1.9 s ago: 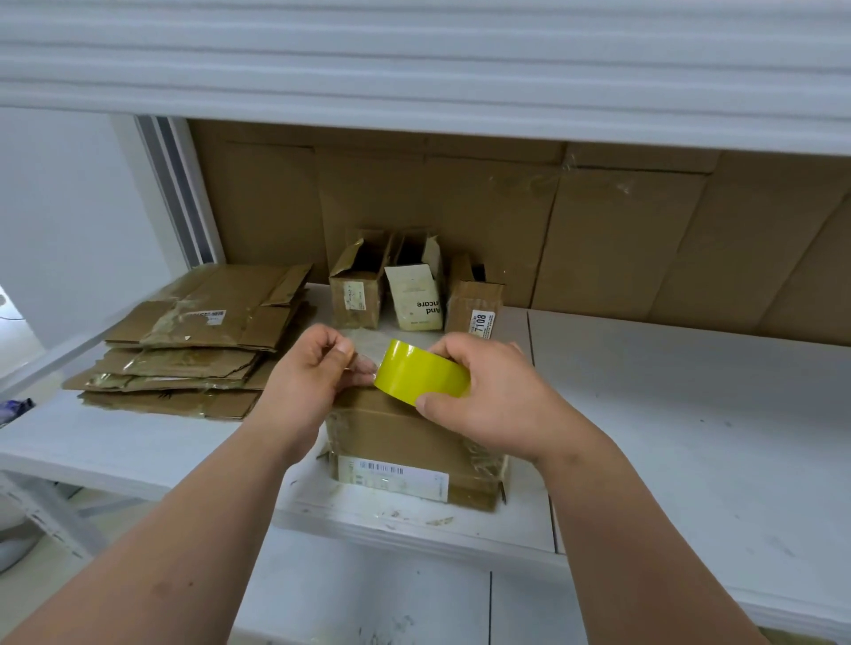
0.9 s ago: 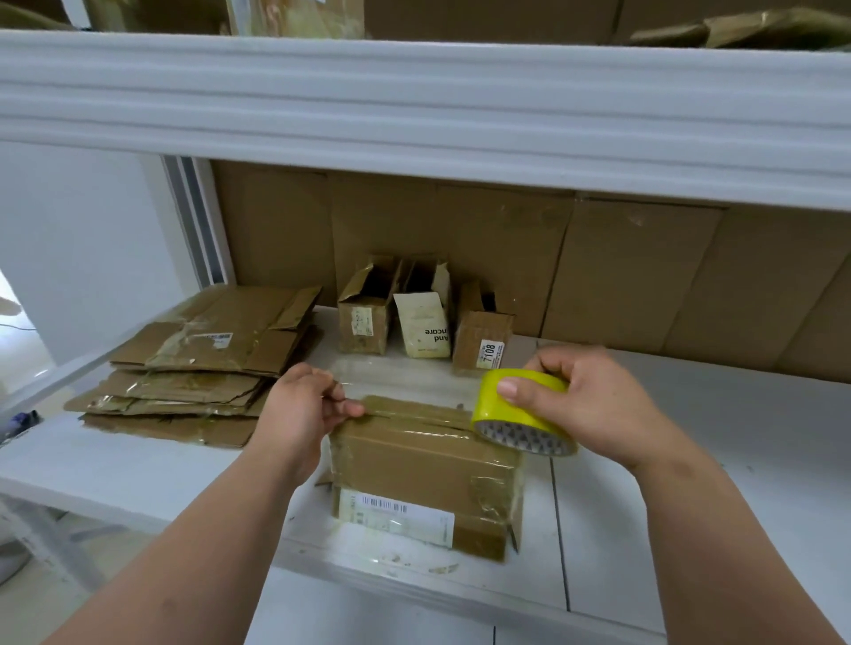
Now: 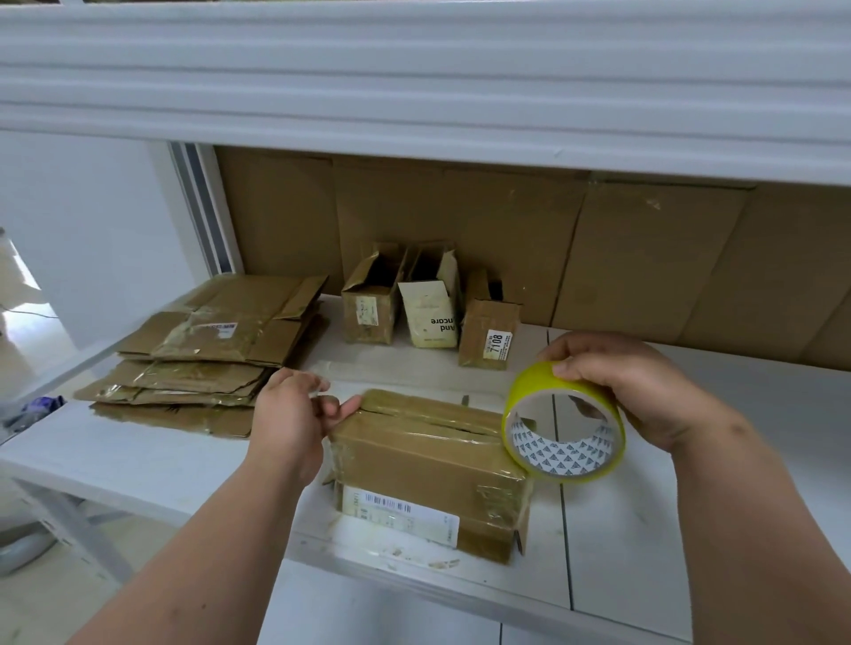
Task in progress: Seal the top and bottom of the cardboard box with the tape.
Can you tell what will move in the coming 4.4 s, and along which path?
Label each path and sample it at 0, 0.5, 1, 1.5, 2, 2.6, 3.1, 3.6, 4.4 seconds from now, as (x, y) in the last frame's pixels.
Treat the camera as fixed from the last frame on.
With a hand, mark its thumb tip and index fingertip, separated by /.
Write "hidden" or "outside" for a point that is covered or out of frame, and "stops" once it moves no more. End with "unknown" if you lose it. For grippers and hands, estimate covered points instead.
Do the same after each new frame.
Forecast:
yellow tape roll: (562, 423) (594, 448) (601, 457) (601, 475) (603, 491) (596, 502) (585, 500) (538, 507) (518, 511)
long taped cardboard box: (432, 472) (432, 472) (432, 472) (432, 472) (432, 472) (432, 472) (427, 473) (413, 455) (396, 441)
left hand: (318, 384)/(319, 380) (317, 388)/(318, 387) (320, 390)/(317, 394) (315, 396)/(323, 392) (318, 397)/(325, 394) (324, 409)/(325, 413) (342, 411)/(328, 400) (382, 376)/(348, 370) (495, 496)/(437, 391)
right hand: (551, 376)/(539, 378) (555, 398)/(552, 403) (570, 402)/(578, 425) (565, 417)/(589, 437) (566, 430)/(589, 446) (560, 437)/(582, 459) (548, 440)/(569, 462) (507, 442)/(521, 467) (494, 450)/(507, 473)

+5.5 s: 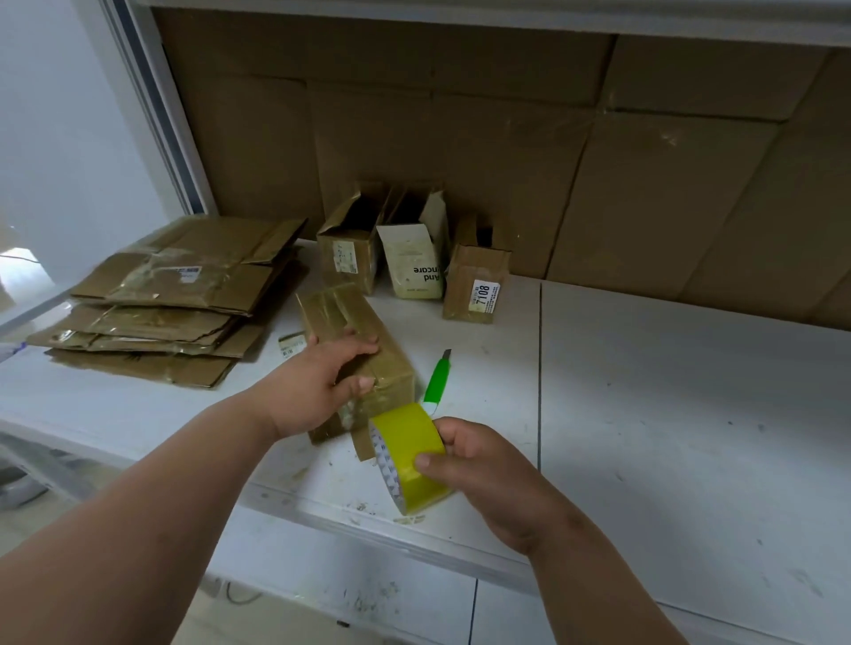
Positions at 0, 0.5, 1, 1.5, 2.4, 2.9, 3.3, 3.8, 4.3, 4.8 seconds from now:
yellow tape roll: (410, 457) (413, 473) (407, 462) (412, 468) (407, 463) (409, 463) (411, 467) (411, 467) (426, 458) (387, 432)
long taped cardboard box: (354, 359) (356, 353) (358, 349) (364, 342) (354, 339) (360, 338) (361, 330) (358, 333) (355, 335) (339, 328)
green utility knife: (437, 382) (437, 382) (436, 383) (454, 371) (382, 394) (460, 399) (491, 395) (491, 395) hidden hidden
left hand: (368, 376)/(380, 343) (375, 384)/(368, 345) (374, 408)/(342, 343) (373, 418)/(345, 344) (377, 409)/(340, 341) (385, 412)/(340, 338) (381, 412)/(335, 337) (354, 362)/(349, 327) (376, 377)/(346, 339) (351, 396)/(348, 339)
right hand: (415, 459)/(401, 448) (410, 458)/(402, 459) (430, 394)/(422, 364) (462, 380)/(458, 374) (388, 379)/(386, 387) (475, 405)/(457, 391) (383, 405)/(387, 413) (383, 414)/(387, 409) (424, 390)/(425, 395) (379, 364)/(382, 375)

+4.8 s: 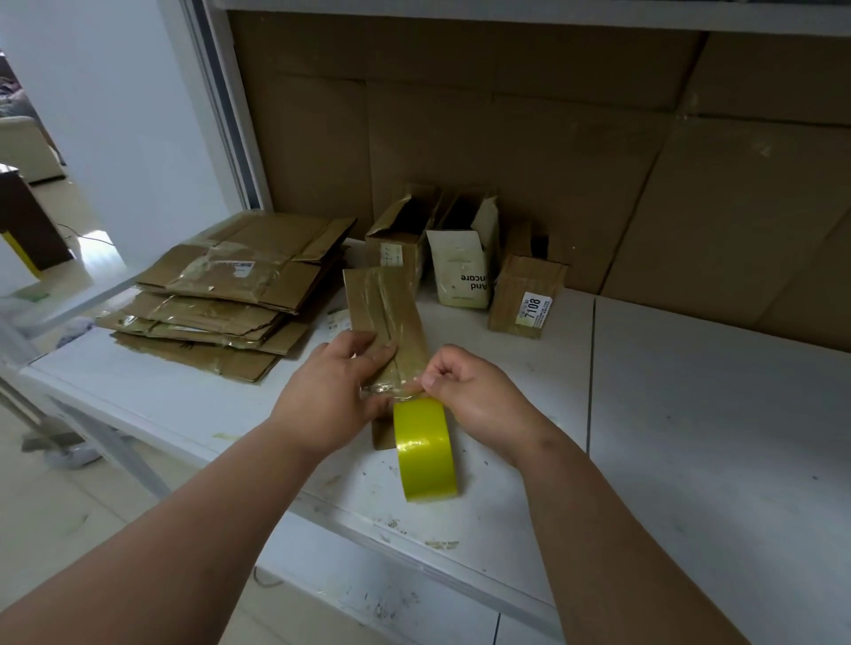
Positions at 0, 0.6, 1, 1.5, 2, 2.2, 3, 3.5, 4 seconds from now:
yellow tape roll: (425, 450) (454, 432) (453, 444) (465, 453) (464, 464) (469, 466) (498, 471) (451, 480) (435, 430)
long taped cardboard box: (386, 339) (385, 343) (381, 337) (381, 384) (391, 388) stops
left hand: (390, 405)/(391, 346) (378, 404)/(371, 333) (376, 400)/(368, 340) (375, 391)/(380, 350) (368, 377)/(358, 345) (349, 397)/(370, 366) (378, 373)/(369, 326) (436, 408)/(410, 405) (376, 360)/(363, 379)
right hand: (421, 376)/(425, 390) (443, 359)/(446, 375) (445, 368)/(449, 380) (473, 372)/(472, 387) (463, 381)/(461, 394) (465, 385)/(465, 397) (485, 379)/(488, 394) (415, 378)/(421, 395) (427, 416)/(428, 348)

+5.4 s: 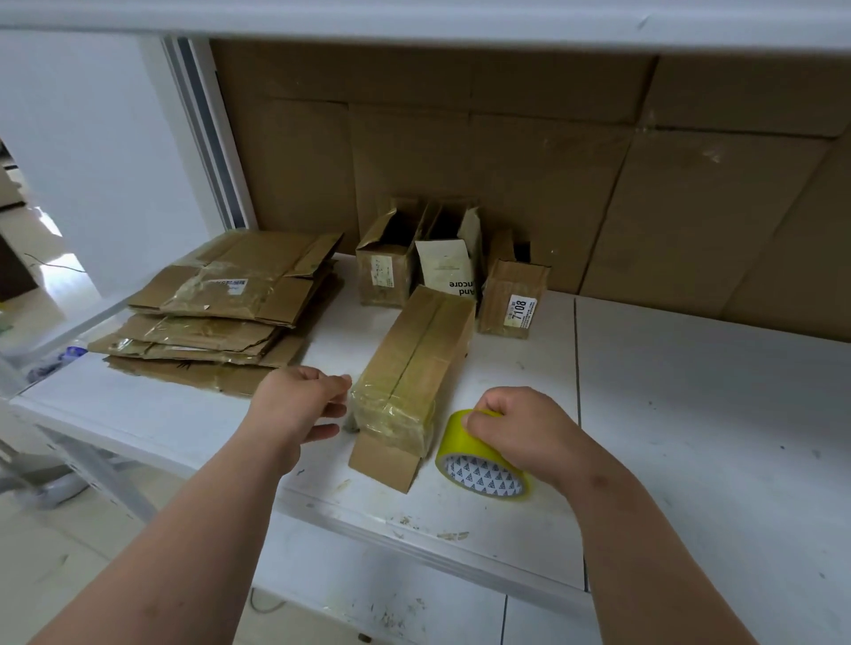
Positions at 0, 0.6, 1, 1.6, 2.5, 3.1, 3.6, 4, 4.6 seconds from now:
yellow tape roll: (481, 456) (462, 456) (464, 457) (448, 463) (399, 421) (390, 438) stops
long taped cardboard box: (412, 379) (397, 378) (406, 375) (400, 364) (424, 337) (436, 339) (440, 339) (440, 337) (438, 332)
green utility knife: hidden (510, 409) (510, 409) (510, 409) (510, 409) (510, 409) (497, 412) (478, 372) (383, 369)
left hand: (348, 376)/(341, 391) (344, 383)/(363, 393) (384, 414)/(368, 366) (358, 401)/(365, 382) (376, 366)/(363, 335) (372, 359)/(371, 344) (379, 388)/(370, 343) (377, 386)/(362, 349) (384, 388)/(365, 354)
right hand: (464, 414)/(473, 432) (435, 403)/(436, 402) (411, 420)/(435, 411) (395, 407)/(431, 398) (408, 423)/(389, 397) (392, 435)/(380, 430) (502, 421)/(488, 381) (486, 384)/(478, 379) (390, 361)/(389, 368)

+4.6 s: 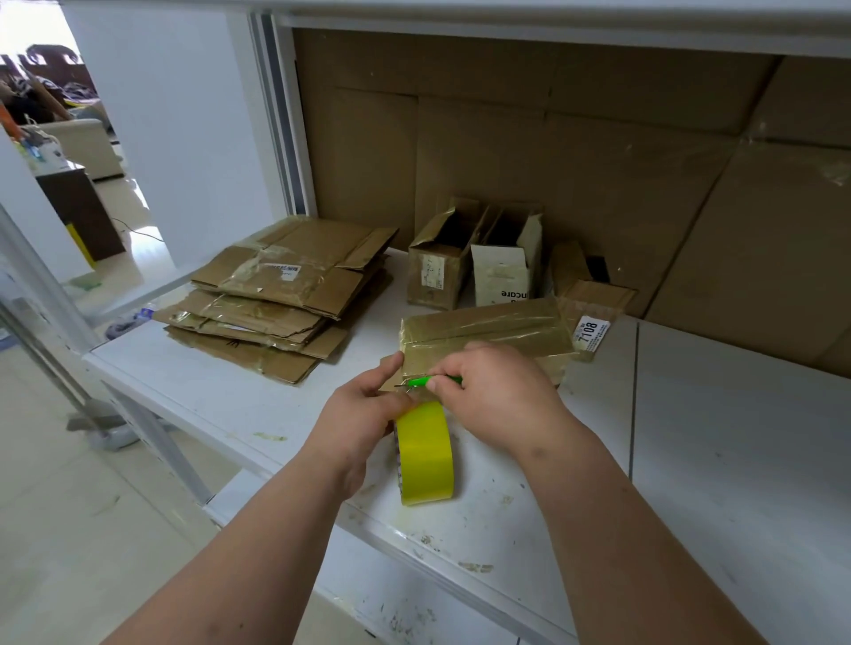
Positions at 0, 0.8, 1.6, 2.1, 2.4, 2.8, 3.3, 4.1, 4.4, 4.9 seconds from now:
yellow tape roll: (424, 452) (423, 453) (423, 453) (420, 454) (411, 457) (394, 447) (388, 439) (395, 466) (381, 473) (376, 478)
long taped cardboard box: (485, 346) (494, 346) (511, 360) (507, 353) (491, 341) (482, 350) (482, 345) (470, 343) (457, 349) (454, 355)
green utility knife: (423, 382) (423, 381) (512, 436) (552, 456) stops
left hand: (421, 397)/(406, 357) (412, 401)/(412, 363) (402, 404)/(431, 368) (414, 393)/(430, 344) (420, 375)/(417, 326) (422, 359)/(405, 314) (419, 333)/(419, 341) (450, 375)/(438, 335) (429, 379)/(437, 334) (416, 372)/(406, 352)
right hand: (430, 370)/(429, 376) (430, 374)/(442, 391) (528, 422)/(508, 421) (548, 394)/(588, 340) (557, 342)/(572, 310) (522, 360)/(565, 317) (527, 354)/(562, 322) (475, 374)/(508, 336) (454, 376)/(477, 356) (489, 394)/(497, 337)

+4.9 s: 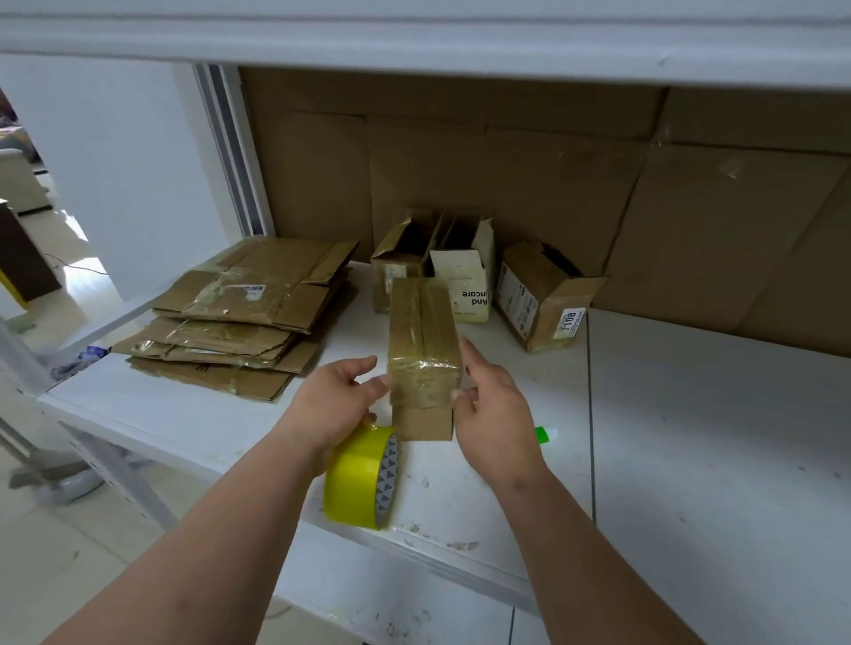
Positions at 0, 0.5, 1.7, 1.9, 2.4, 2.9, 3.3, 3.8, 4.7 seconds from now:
yellow tape roll: (362, 477) (383, 463) (522, 387) (540, 378) (527, 371) (489, 391) (480, 393) (474, 390) (464, 386)
left hand: (390, 373)/(378, 357) (385, 423)/(400, 378) (340, 313)/(337, 300) (343, 331)/(338, 319) (341, 361)/(332, 355) (372, 387)/(367, 389) (368, 392)/(390, 378) (393, 367)/(391, 352) (395, 374)/(385, 351)
right hand: (459, 386)/(461, 333) (371, 457)/(374, 462) (543, 367)/(529, 370) (525, 339)/(531, 351) (503, 329)/(509, 345) (469, 357)/(478, 369) (460, 356)/(463, 364) (444, 358)/(454, 365) (430, 371)/(443, 363)

